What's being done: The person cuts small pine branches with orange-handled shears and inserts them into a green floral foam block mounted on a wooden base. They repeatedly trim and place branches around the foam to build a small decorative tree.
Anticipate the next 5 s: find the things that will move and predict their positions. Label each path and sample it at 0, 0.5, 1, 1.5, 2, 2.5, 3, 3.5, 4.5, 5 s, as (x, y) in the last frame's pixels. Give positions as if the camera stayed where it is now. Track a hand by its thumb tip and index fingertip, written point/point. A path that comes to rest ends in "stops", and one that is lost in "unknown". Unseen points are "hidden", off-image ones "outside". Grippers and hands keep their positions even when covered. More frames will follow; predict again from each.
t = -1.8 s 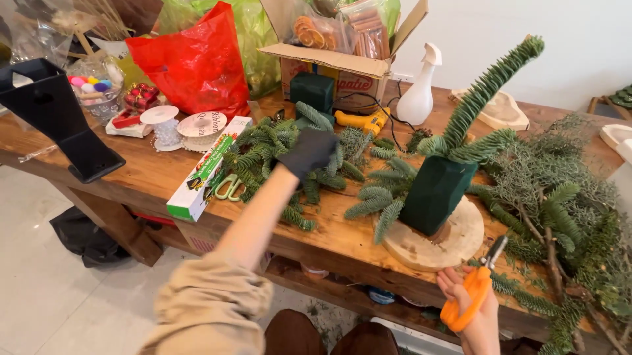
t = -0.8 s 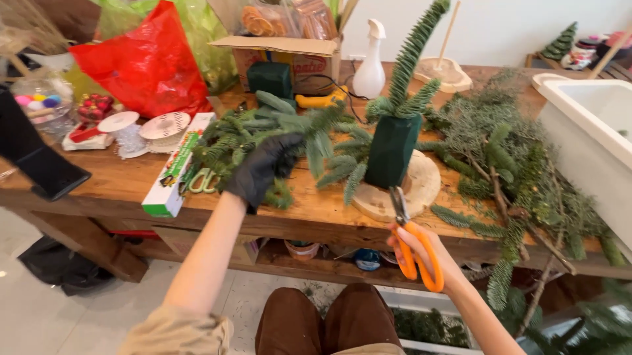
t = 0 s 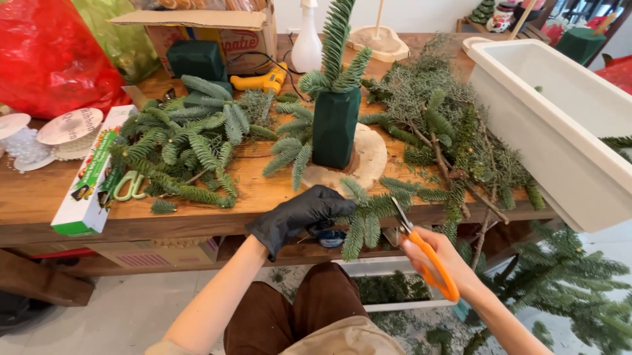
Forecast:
orange-handled shears: (423, 249) (456, 288) (459, 286) (471, 287) (468, 284) (469, 277) (444, 155) (437, 156) stops
fan-shaped pine sprig: (365, 212) (382, 248) (388, 244) (384, 233) (393, 234) (391, 235) (330, 184) (332, 181) (326, 178) (328, 172)
left hand: (355, 203)/(332, 216) (377, 241)/(371, 248) (383, 232)/(384, 222) (382, 226)/(380, 214) (393, 230)/(393, 217) (392, 229)/(384, 221) (325, 182)/(321, 182) (307, 173)/(328, 169) (322, 164)/(302, 172) (329, 164)/(319, 165)
right hand: (402, 242)/(409, 256) (433, 293)/(438, 294) (434, 295)/(441, 281) (460, 290)/(452, 296) (453, 282)/(445, 292) (447, 280)/(464, 288) (433, 168)/(441, 141) (366, 132)/(382, 105) (326, 129)/(346, 92) (327, 129)/(350, 91)

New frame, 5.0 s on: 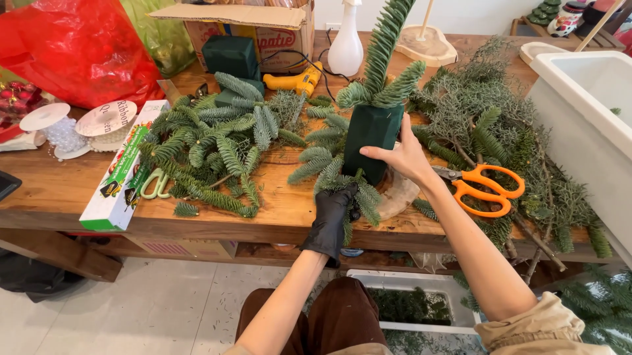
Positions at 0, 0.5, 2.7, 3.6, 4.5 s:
orange-handled shears: (479, 185) (479, 185) (479, 185) (469, 186) (487, 288)
small pine sprig: hidden hidden hidden (234, 128) (420, 254)
left hand: (357, 185)/(346, 184) (344, 180)/(331, 179) (310, 146)/(308, 140) (236, 144)/(230, 123) (424, 244)/(420, 246)
right hand: (359, 152)/(389, 109) (358, 152)/(389, 109) (364, 229)/(377, 221) (469, 194)/(477, 165) (476, 291)/(457, 281)

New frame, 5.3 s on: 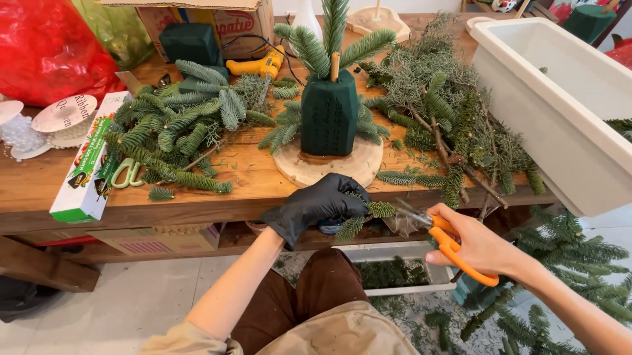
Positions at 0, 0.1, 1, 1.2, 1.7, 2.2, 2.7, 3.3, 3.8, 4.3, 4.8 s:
orange-handled shears: (446, 242) (444, 239) (455, 238) (461, 243) (465, 237) (461, 212) (418, 136) (426, 132) stops
small pine sprig: (362, 213) (363, 212) (368, 206) (378, 201) (385, 200) (346, 195) (305, 169) (301, 168) (306, 162) (305, 161) (310, 154)
left hand: (369, 213)/(369, 202) (372, 211)/(372, 205) (370, 203)/(375, 198) (369, 201)/(379, 194) (385, 204)/(392, 194) (353, 194)/(355, 182) (306, 154)/(299, 156) (304, 151)/(301, 156) (304, 145)/(299, 147) (303, 142)/(302, 148) (306, 136)/(305, 146)
right hand: (423, 259)/(427, 225) (420, 264)/(425, 221) (436, 251)/(439, 241) (449, 249)/(444, 252) (448, 246)/(456, 245) (437, 223)/(440, 212) (403, 119)/(414, 102) (331, 118)/(356, 74) (323, 118)/(336, 82) stops

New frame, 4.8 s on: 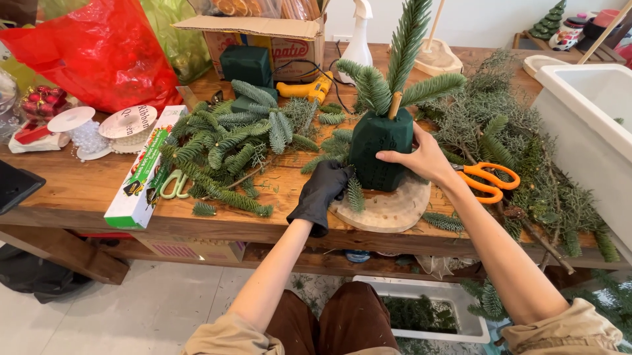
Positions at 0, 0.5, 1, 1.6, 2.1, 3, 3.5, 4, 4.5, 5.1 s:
orange-handled shears: (484, 179) (484, 179) (484, 179) (484, 179) (484, 179) (484, 179) (484, 179) (474, 182) (486, 174) (549, 191)
small pine sprig: (353, 188) (341, 190) (351, 187) (351, 188) (352, 187) (329, 188) stops
forked pine sprig: hidden hidden hidden hidden hidden hidden (214, 118) (208, 80) (190, 107) (183, 121)
left hand: (350, 170)/(348, 180) (298, 169)/(299, 174) (355, 178)/(345, 173) (344, 172)/(344, 169) (345, 171)/(345, 167) (175, 135)/(176, 119) (200, 117)/(206, 103) (184, 81)/(180, 64) (172, 104)/(180, 88) (204, 134)/(193, 116)
right hand: (376, 159)/(391, 122) (375, 160)/(389, 129) (374, 158)/(390, 124) (376, 159)/(391, 124) (376, 158)/(390, 123) (397, 237)/(396, 216) (374, 242)/(376, 224) (475, 196)/(481, 174) (486, 184)/(495, 160) (515, 224)/(511, 206)

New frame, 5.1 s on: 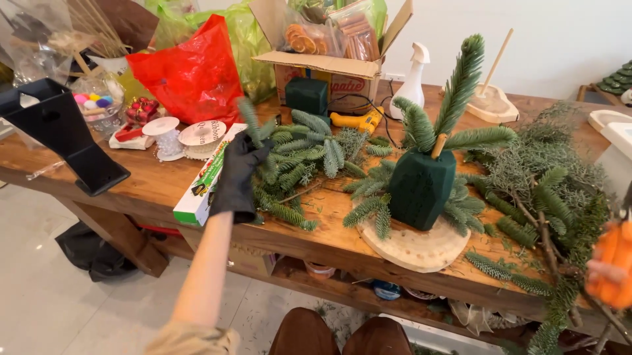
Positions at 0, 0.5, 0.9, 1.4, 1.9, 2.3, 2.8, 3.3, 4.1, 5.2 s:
orange-handled shears: (614, 254) outside outside outside outside outside outside outside (586, 348) (556, 259)
forked pine sprig: (257, 138) (419, 254) (444, 286) (463, 322) (469, 308) (473, 311) (471, 304) (480, 310) (424, 277) (408, 259)
left hand: (272, 151)/(265, 135) (447, 262)/(438, 242) (470, 309)/(463, 284) (472, 329)/(463, 305) (479, 312)/(480, 290) (488, 317)/(489, 299) (481, 311)/(479, 290) (487, 315)/(487, 291) (440, 284)/(428, 266) (393, 247)/(390, 231)
right hand: (571, 285)/(568, 264) (478, 348)/(447, 320) outside outside outside outside outside outside (553, 343)/(576, 335) (418, 236)/(414, 234)

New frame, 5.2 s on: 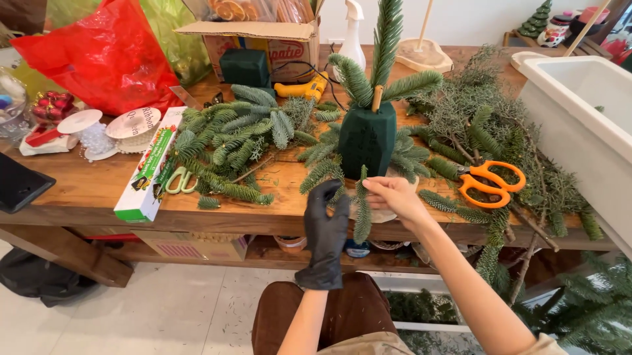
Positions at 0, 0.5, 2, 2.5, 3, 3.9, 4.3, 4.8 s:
forked pine sprig: (359, 205) (365, 182) (348, 182) (347, 180) (346, 175) (342, 191) stops
left hand: (343, 196)/(338, 182) (368, 191)/(357, 174) (350, 178)/(343, 175) (350, 174)/(343, 175) (357, 171)/(345, 168) (329, 181)/(321, 175) (320, 194)/(319, 180) (190, 149)/(181, 135)
right hand: (365, 182)/(363, 182) (368, 178)/(365, 180) (358, 126)/(376, 115) (360, 127)/(375, 116) (359, 127)/(376, 112) (343, 209)/(340, 189) (354, 202)/(355, 188) (464, 188)/(469, 165)

